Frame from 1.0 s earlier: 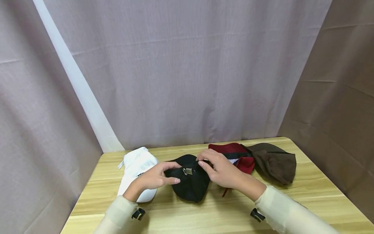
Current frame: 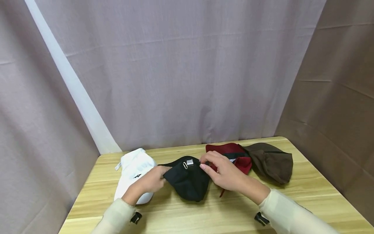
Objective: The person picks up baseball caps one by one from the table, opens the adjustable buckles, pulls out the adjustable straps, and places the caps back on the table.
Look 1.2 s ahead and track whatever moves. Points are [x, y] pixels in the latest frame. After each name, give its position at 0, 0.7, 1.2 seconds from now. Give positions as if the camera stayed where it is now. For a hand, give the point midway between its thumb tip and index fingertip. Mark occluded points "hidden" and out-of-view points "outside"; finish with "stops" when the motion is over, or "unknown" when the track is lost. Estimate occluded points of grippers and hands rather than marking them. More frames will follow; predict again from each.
black baseball cap: [186, 177] [182, 163] [183, 165]
left hand: [178, 175] [179, 163] [175, 157]
right hand: [206, 165] [216, 152] [224, 155]

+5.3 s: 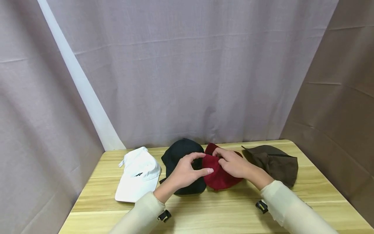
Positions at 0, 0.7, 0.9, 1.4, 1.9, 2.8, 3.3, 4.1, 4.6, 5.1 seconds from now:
red baseball cap: [223, 168] [222, 175] [221, 175] [219, 174] stops
right hand: [222, 158] [219, 166] [219, 164] [220, 163] [216, 164] [214, 164] [211, 162] [213, 160] [217, 161] [218, 161]

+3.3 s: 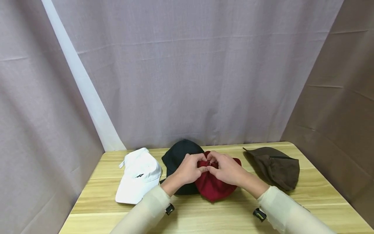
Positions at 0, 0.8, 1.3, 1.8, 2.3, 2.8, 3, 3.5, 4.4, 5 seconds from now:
right hand: [213, 164] [215, 161] [219, 163] [220, 163] [220, 164] [220, 165] [222, 165] [223, 166] [220, 166] [220, 167]

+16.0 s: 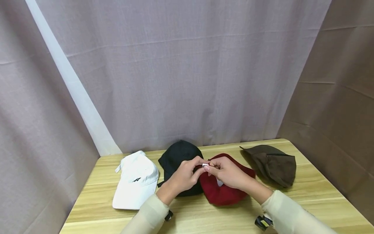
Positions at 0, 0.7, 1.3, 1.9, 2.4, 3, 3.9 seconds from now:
left hand: [214, 166] [212, 166] [213, 167] [207, 163] [203, 164] [250, 198] [238, 184]
right hand: [214, 172] [213, 171] [214, 171] [215, 168] [225, 158] [239, 152] [254, 150]

